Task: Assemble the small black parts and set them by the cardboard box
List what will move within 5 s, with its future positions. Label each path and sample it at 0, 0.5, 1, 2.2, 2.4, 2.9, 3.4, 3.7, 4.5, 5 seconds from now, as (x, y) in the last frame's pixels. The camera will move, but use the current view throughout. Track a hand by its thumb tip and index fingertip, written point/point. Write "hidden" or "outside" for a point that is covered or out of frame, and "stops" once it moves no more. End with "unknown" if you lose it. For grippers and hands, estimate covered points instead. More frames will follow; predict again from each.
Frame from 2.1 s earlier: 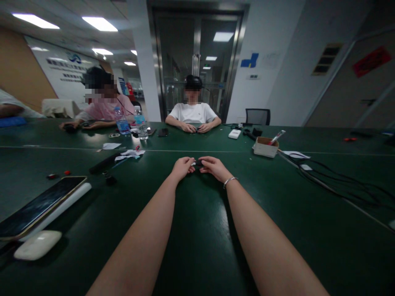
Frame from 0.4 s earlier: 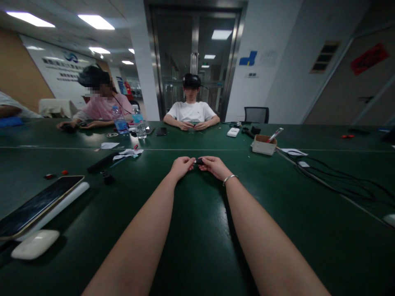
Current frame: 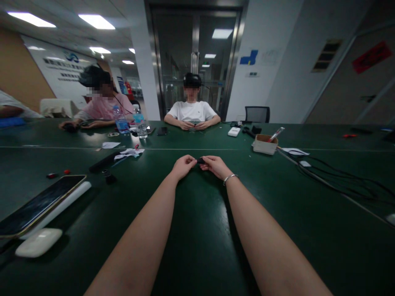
right hand: (201, 158)/(200, 159) (201, 159)/(199, 159) (200, 159)/(199, 160) (201, 159)/(200, 159) (200, 159)/(200, 159) (201, 159)/(200, 159) (201, 160)/(200, 158) (200, 160)/(200, 155) (200, 158)/(199, 155) (200, 162)/(200, 151)

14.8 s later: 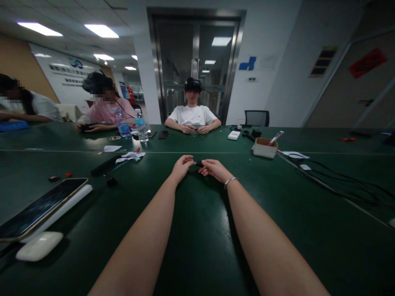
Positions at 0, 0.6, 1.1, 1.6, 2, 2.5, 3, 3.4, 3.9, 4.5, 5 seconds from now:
left hand: (193, 162)/(193, 158) (193, 159)/(193, 159) (193, 161)/(193, 159) (194, 162)/(194, 161) (194, 161)/(194, 161) (194, 161)/(194, 160) (195, 163)/(195, 161) (196, 162)/(195, 164) (195, 161)/(194, 168) (193, 159)/(190, 171) (195, 163)/(195, 167)

